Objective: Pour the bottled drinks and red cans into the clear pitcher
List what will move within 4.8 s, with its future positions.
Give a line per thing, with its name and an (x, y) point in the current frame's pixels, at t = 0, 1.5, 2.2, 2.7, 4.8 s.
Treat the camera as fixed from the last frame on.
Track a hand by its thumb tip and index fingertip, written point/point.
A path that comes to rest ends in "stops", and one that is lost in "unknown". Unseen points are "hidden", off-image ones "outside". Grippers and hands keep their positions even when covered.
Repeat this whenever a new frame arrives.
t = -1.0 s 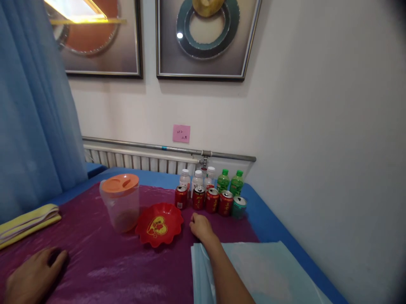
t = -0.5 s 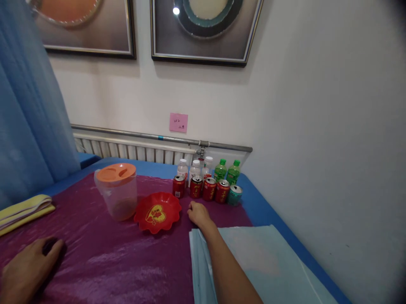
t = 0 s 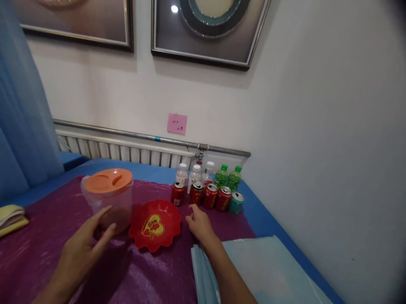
left hand: (112, 220)/(106, 202) (75, 170)/(81, 170) (84, 170)/(92, 183) (82, 170)/(90, 186) (86, 168)/(94, 183)
right hand: (190, 216)/(189, 206) (141, 185)/(141, 184) (107, 180)/(108, 179) (106, 179)/(96, 180) (103, 182)/(104, 185)

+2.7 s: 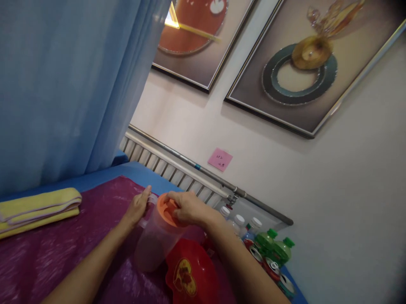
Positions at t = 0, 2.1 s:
right hand: (177, 212)/(165, 206) (176, 214)/(174, 218)

